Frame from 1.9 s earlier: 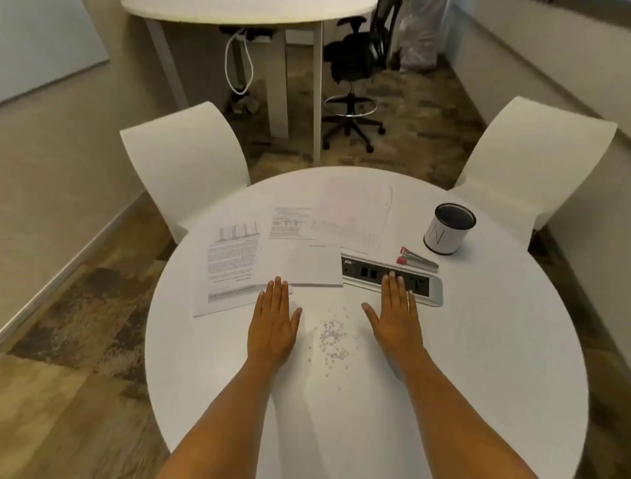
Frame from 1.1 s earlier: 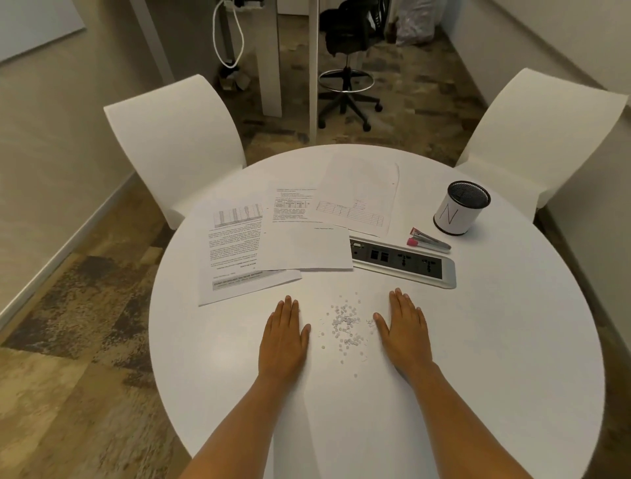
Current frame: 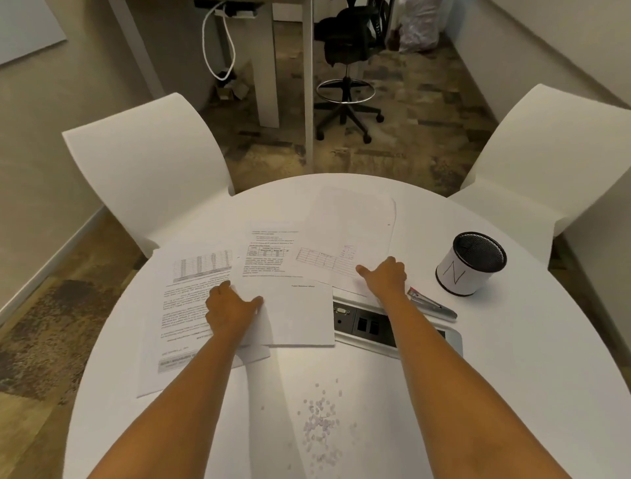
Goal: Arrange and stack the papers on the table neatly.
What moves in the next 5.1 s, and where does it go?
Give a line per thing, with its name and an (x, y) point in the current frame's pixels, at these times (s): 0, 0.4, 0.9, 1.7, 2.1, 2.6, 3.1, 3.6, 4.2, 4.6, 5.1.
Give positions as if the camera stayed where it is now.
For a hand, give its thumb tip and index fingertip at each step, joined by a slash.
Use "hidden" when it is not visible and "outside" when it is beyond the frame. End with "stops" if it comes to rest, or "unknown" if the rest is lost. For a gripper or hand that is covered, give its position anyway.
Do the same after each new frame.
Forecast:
white printed paper sheets: (281, 282) (282, 281) (284, 280) (283, 275) (286, 277) (307, 259) (262, 270) (265, 310) (203, 324) (186, 342) (192, 334)
left hand: (260, 297)/(225, 282) (261, 297)/(225, 285) (261, 294)/(215, 289) (211, 277)/(232, 292) (217, 300)/(215, 294) (185, 344)/(142, 349) (181, 348)/(178, 334) (190, 363)/(200, 344) (158, 346)/(158, 325) (146, 355)/(126, 332) (127, 374)/(138, 321)
right hand: (358, 265)/(387, 264) (353, 270)/(386, 266) (360, 274)/(387, 266) (329, 293)/(339, 283) (329, 281)/(333, 276) (363, 277)/(367, 267) (323, 284)/(326, 268) (315, 317)/(312, 305) (252, 341)/(258, 313) (236, 350)/(243, 331) (233, 345)/(243, 323)

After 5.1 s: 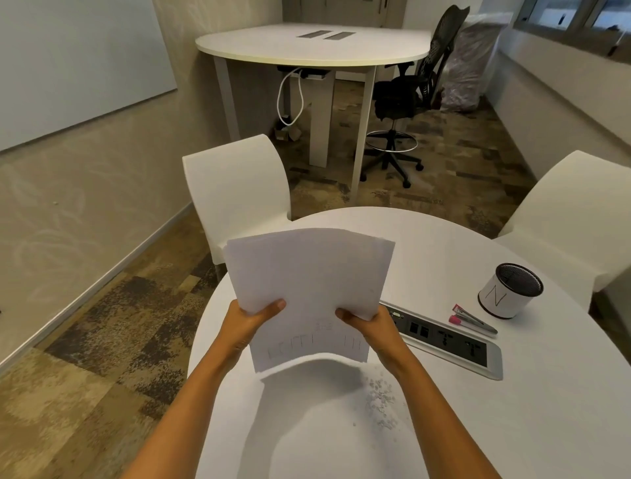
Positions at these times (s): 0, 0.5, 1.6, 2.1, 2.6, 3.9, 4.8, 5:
white printed paper sheets: (310, 296) (314, 298) (320, 298) (325, 336) (324, 304) (329, 303) (312, 342) (311, 344)
left hand: (285, 306)/(274, 283) (291, 302)/(281, 278) (235, 287)/(235, 276) (259, 336)/(261, 326) (253, 294)/(255, 286) (259, 291)/(263, 283) (310, 247)/(311, 238) (323, 230)/(326, 225)
right hand: (335, 309)/(341, 295) (339, 307)/(342, 285) (364, 316)/(361, 300) (369, 329)/(373, 318) (368, 302)/(377, 296) (372, 310)/(380, 297) (366, 292)/(367, 280) (356, 292)/(355, 279)

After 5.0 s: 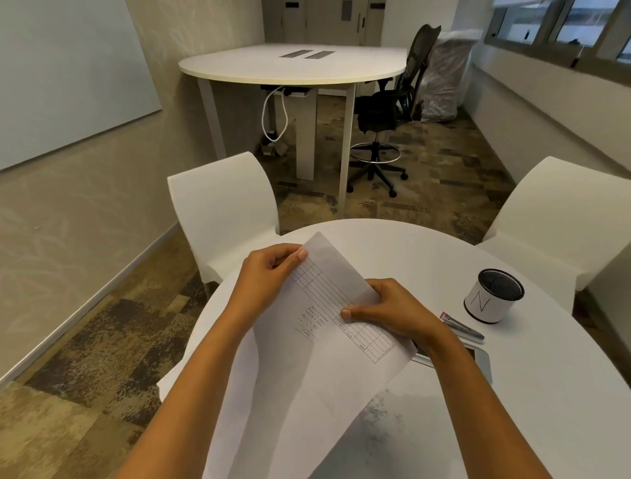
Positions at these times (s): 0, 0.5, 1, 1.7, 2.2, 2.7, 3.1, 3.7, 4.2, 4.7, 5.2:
white printed paper sheets: (298, 363) (311, 360) (340, 319) (374, 309) (411, 349) (422, 345) (424, 350) (417, 341) (406, 340) (408, 354) (408, 356)
left hand: (305, 248)/(308, 243) (305, 243)/(307, 234) (275, 239)/(280, 237) (295, 237)/(296, 235) (328, 244)/(320, 235) (343, 235)/(341, 224) (343, 237)/(339, 235) (348, 263)/(344, 253) (340, 267)/(341, 261) (342, 259)/(337, 251) (344, 255)/(343, 251)
right hand: (340, 308)/(340, 294) (345, 302)/(347, 286) (415, 256)/(403, 247) (415, 303)/(409, 292) (445, 325)/(437, 320) (450, 322)/(441, 318) (453, 323)/(444, 320) (454, 323)/(447, 312) (440, 325)/(443, 316) (443, 332)/(435, 323) (444, 332)/(437, 322)

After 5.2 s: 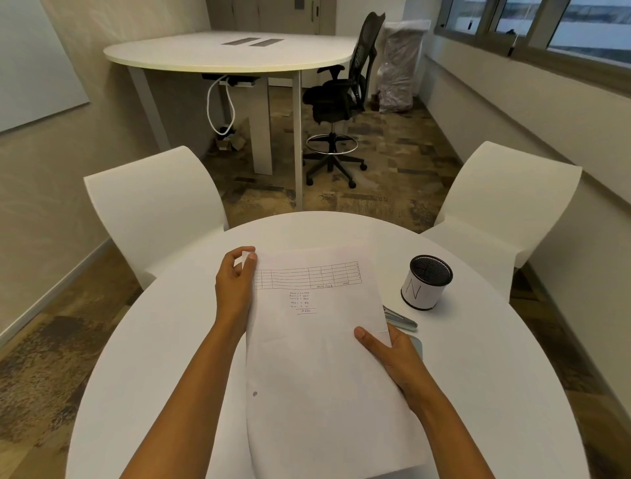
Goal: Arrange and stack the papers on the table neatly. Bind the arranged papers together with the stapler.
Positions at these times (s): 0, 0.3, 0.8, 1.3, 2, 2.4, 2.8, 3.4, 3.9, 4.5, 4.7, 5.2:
white printed paper sheets: (323, 358) (325, 354) (320, 338) (313, 335) (324, 314) (327, 321) (325, 333) (294, 339) (280, 368) (275, 384) (275, 380) (281, 378)
pink and silver stapler: (400, 318) (400, 318) (400, 318) (389, 315) (424, 293) (435, 295) (444, 304) (451, 293) (365, 257) (344, 259) (344, 265) (347, 265)
left hand: (253, 253)/(254, 249) (253, 258)/(253, 251) (263, 274)/(268, 270) (270, 269)/(278, 270) (275, 257)/(282, 249) (269, 253)/(276, 242) (251, 241)/(259, 231) (249, 235)/(259, 228) (285, 256)/(290, 239) (297, 270)/(300, 245) (299, 271)/(301, 247) (298, 257)/(295, 243)
right hand: (357, 328)/(358, 316) (357, 329)/(360, 317) (374, 315)/(368, 310) (393, 317)/(393, 304) (408, 276)/(400, 279) (405, 284)/(408, 278) (410, 292)/(406, 292) (464, 260)/(423, 276) (326, 273)/(342, 208) (309, 269)/(322, 213) (304, 279)/(313, 222) (309, 276)/(318, 224)

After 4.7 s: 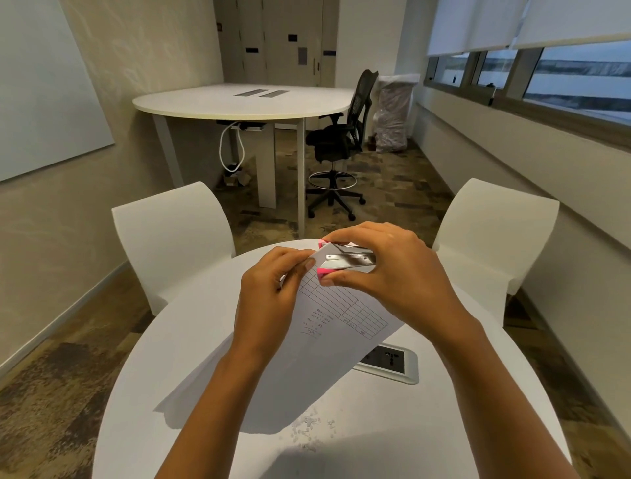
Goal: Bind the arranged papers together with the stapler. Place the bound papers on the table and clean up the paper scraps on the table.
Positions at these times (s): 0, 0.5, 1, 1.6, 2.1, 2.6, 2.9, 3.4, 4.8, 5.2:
white printed paper sheets: (296, 348) (300, 348) (301, 350) (295, 350) (299, 346) (335, 353) (321, 336) (303, 325) (318, 304) (344, 309)
pink and silver stapler: (346, 259) (348, 259) (346, 257) (348, 255) (346, 246) (358, 241) (357, 239) (388, 282) (387, 326) (387, 326)
left hand: (314, 267)/(314, 251) (313, 258)/(310, 248) (317, 260)/(314, 253) (319, 259)/(317, 251) (313, 254)/(312, 250) (308, 249)/(306, 247) (302, 254)/(302, 249) (277, 256)/(278, 255) (286, 239)/(289, 240) (282, 212)/(297, 215)
right hand: (317, 273)/(323, 234) (321, 270)/(327, 236) (319, 266)/(324, 237) (322, 260)/(326, 235) (326, 248)/(323, 231) (334, 256)/(343, 244) (337, 245)/(346, 243) (383, 271)/(374, 279) (395, 294)/(378, 288) (414, 280)/(415, 270)

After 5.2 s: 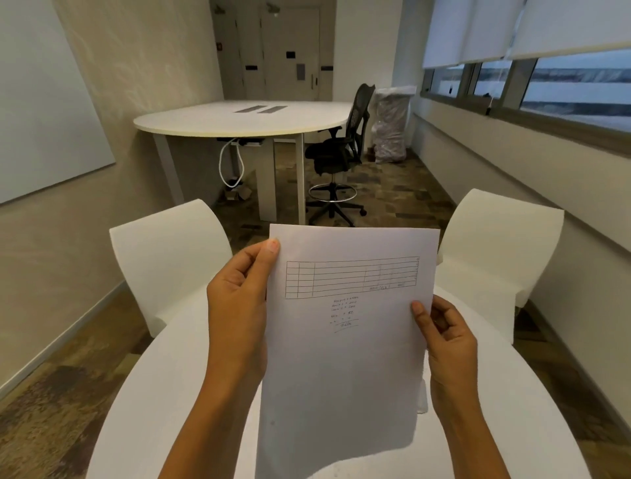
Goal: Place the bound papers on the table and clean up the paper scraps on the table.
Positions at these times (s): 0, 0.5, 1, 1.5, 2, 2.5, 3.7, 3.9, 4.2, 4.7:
white printed paper sheets: (343, 346) (361, 355) (347, 370) (337, 400) (301, 412) (301, 402) (330, 276) (314, 282) (304, 262) (305, 292)
left hand: (272, 245)/(289, 247) (256, 233)/(267, 222) (260, 224)/(266, 220) (320, 261)/(331, 230) (336, 223)/(330, 226) (341, 231)/(335, 221) (251, 225)/(257, 210) (233, 219)/(240, 204) (214, 216)/(222, 204) (213, 269)/(211, 264)
right hand: (418, 308)/(419, 296) (442, 300)/(448, 286) (424, 303)/(463, 260) (347, 310)/(351, 242) (376, 302)/(372, 260) (397, 255)/(386, 237) (396, 278)/(426, 257) (383, 308)/(397, 298) (351, 322)/(339, 318) (358, 311)/(362, 302)

